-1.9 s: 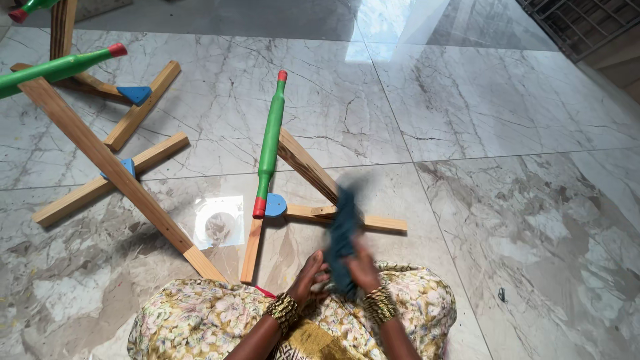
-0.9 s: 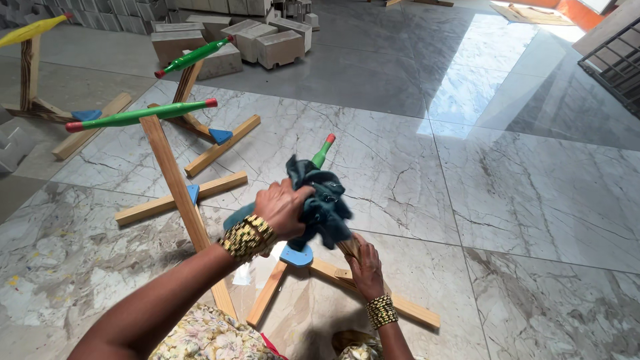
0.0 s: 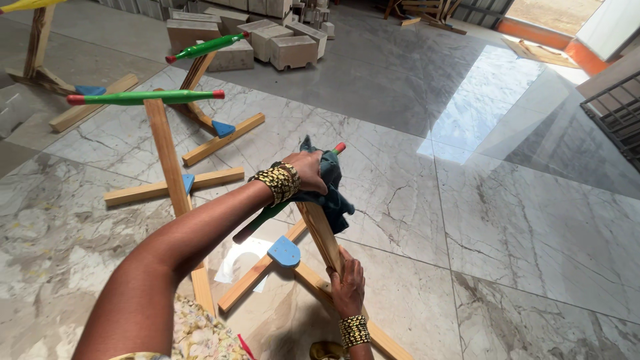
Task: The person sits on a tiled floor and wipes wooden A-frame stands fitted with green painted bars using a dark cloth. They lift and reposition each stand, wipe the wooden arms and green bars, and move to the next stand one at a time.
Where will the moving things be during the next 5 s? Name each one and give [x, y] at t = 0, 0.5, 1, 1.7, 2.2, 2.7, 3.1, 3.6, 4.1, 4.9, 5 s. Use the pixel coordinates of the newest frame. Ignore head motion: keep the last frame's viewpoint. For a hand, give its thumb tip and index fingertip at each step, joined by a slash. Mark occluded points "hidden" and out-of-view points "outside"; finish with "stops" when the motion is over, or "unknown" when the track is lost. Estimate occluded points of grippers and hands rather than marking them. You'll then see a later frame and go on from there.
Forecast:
dark teal cloth: [326, 188] [254, 240] [332, 186] [322, 177] [278, 220] [323, 261] [339, 300] [307, 323] [298, 247] [273, 305] [274, 330]
wooden stand with green bar and rounded blue plate: [320, 232] [320, 224] [324, 243] [322, 235] [325, 223] [326, 224] [331, 239] [335, 247] [334, 246] [345, 233] [352, 238]
left hand: [324, 194]/[317, 165] [242, 241]/[249, 211] [328, 201]/[316, 161] [318, 170]/[311, 169] [276, 214]/[299, 216] [331, 263]/[344, 261] [356, 308]/[364, 303] [309, 321]/[313, 307] [303, 267]/[303, 245] [255, 323]/[259, 303] [258, 335]/[265, 315]
right hand: [333, 272]/[342, 247] [331, 268]/[342, 245] [331, 272]/[342, 250] [333, 271]/[343, 247] [336, 271]/[346, 249] [367, 282]/[360, 270] [382, 287]/[360, 280] [379, 286]/[362, 286] [373, 282]/[359, 286] [314, 289]/[331, 285] [304, 278]/[315, 274]

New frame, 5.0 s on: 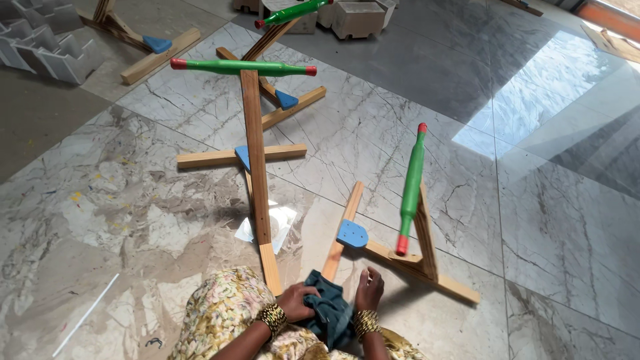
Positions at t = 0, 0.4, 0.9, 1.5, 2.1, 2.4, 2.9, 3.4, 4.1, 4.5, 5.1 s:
dark teal cloth: [328, 308] [303, 269] [345, 287] [308, 246] [328, 296] [341, 299] [474, 274] [410, 221] [478, 285] [407, 220] [484, 292]
wooden stand with green bar and rounded blue plate: [420, 235] [420, 234] [396, 230] [392, 235] [395, 232] [396, 237] [396, 237] [386, 240] [396, 232] [373, 245] [385, 241]
left hand: [313, 310]/[319, 293] [303, 266]/[298, 256] [327, 302]/[342, 282] [295, 251]/[304, 225] [312, 316]/[325, 290] [343, 311]/[344, 300] [319, 174]/[339, 172] [348, 157]/[356, 163] [371, 170]/[364, 176] [371, 183]/[361, 189] [369, 181]/[358, 187]
right hand: [361, 265]/[369, 261] [326, 280]/[342, 269] [358, 320]/[363, 304] [356, 322]/[366, 311] [353, 312]/[364, 296] [339, 330]/[365, 290] [454, 315]/[473, 280] [373, 203]/[384, 183] [454, 276]/[477, 259] [372, 204]/[385, 195] [512, 271]/[506, 272]

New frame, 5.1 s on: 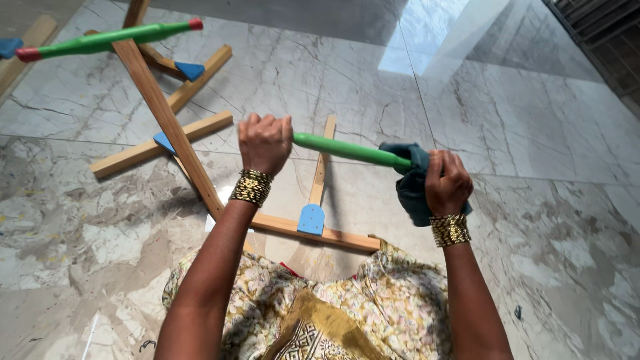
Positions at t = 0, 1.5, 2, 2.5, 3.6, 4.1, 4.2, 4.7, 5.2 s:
dark teal cloth: [418, 182] [408, 273] [336, 225] [349, 228] [360, 226] [312, 276] [313, 274] [320, 273] [533, 226]
left hand: [289, 118]/[282, 128] [325, 147]/[307, 141] [326, 150]/[308, 138] [333, 138]/[310, 130] [298, 196]/[281, 174] [291, 232]/[313, 237] [296, 235]/[314, 240] [307, 233]/[332, 239] [322, 164]/[320, 151]
right hand: [434, 155]/[431, 159] [395, 266]/[400, 265] [334, 215]/[338, 200] [373, 237]/[378, 216] [394, 237]/[381, 226] [344, 257]/[337, 242] [350, 257]/[349, 238] [335, 280]/[332, 257] [468, 240]/[490, 235]

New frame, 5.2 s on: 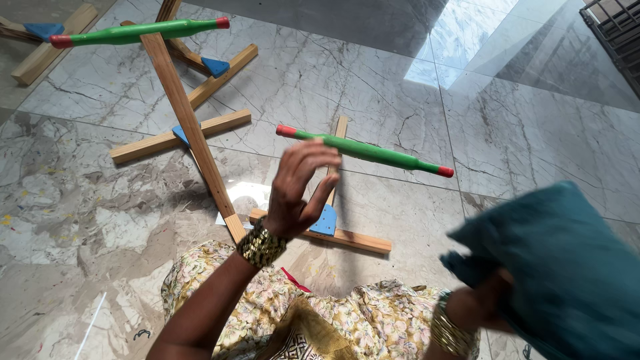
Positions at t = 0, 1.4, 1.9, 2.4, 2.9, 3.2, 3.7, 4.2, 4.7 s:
dark teal cloth: [555, 265] [371, 210] [323, 269] [447, 193] [312, 132] [363, 143] [352, 139] [327, 133] [393, 146]
wooden stand with green bar and rounded blue plate: [338, 168] [336, 170] [334, 167] [328, 162] [323, 174] [324, 162] [323, 161] [316, 169] [319, 162]
left hand: [333, 177]/[332, 163] [359, 158]/[334, 141] [347, 160]/[334, 134] [303, 139]/[299, 130] [297, 141]/[299, 131] [296, 137]/[296, 133] [299, 147]/[301, 115] [293, 141]/[297, 108] [304, 145]/[299, 134]
right hand: [480, 271]/[506, 267] [375, 246]/[390, 234] [326, 277]/[336, 268] [430, 237]/[462, 207] [316, 145]/[319, 117] [361, 165]/[387, 142] [335, 160]/[366, 134] [327, 157]/[336, 130] [379, 168]/[404, 150]

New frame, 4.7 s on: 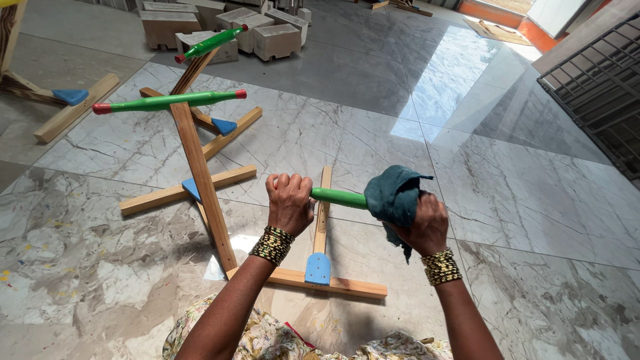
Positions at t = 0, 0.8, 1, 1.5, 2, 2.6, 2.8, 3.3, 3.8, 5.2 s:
dark teal cloth: [394, 198] [367, 191] [393, 198] [402, 200] [326, 277] [346, 231] [343, 234] [319, 273] [360, 323] [262, 241]
wooden stand with green bar and rounded blue plate: [324, 213] [325, 212] [326, 213] [349, 209] [346, 216] [358, 223] [360, 227] [360, 219] [351, 216] [367, 208]
left hand: [312, 198]/[308, 187] [317, 194]/[314, 192] [318, 192]/[314, 191] [302, 259]/[292, 225] [299, 292]/[293, 261] [312, 296]/[302, 268] [308, 287]/[304, 269] [303, 287]/[303, 273] [313, 281]/[310, 265] [256, 235]/[248, 231]
right hand: [382, 218]/[405, 202] [363, 210]/[382, 193] [385, 216]/[405, 202] [392, 220]/[415, 211] [333, 304]/[335, 275] [345, 228]/[354, 229] [339, 236]/[344, 238] [326, 303]/[325, 284] [362, 345]/[374, 320] [323, 305]/[316, 299]

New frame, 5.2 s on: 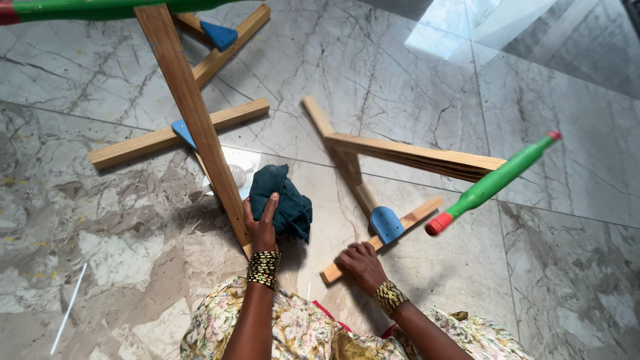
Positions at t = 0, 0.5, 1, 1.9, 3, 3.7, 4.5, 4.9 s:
dark teal cloth: [281, 202] [292, 204] [316, 219] [412, 207] [350, 226] [414, 186] [419, 214] [339, 228]
wooden stand with green bar and rounded blue plate: [405, 160] [410, 178] [415, 187] [452, 211] [440, 218] [426, 208] [449, 215] [436, 218]
left hand: [274, 196]/[263, 187] [289, 197]/[279, 189] [322, 217]/[302, 200] [414, 217]/[404, 184] [360, 244]/[359, 212] [426, 205]/[425, 166] [422, 236]/[416, 200] [331, 248]/[336, 216]
right hand: [345, 265]/[338, 260] [401, 226]/[410, 209] [429, 174]/[436, 167] [497, 208]/[481, 181] [521, 215]/[496, 188] [494, 202]/[473, 181] [513, 221]/[479, 190] [497, 217]/[472, 191]

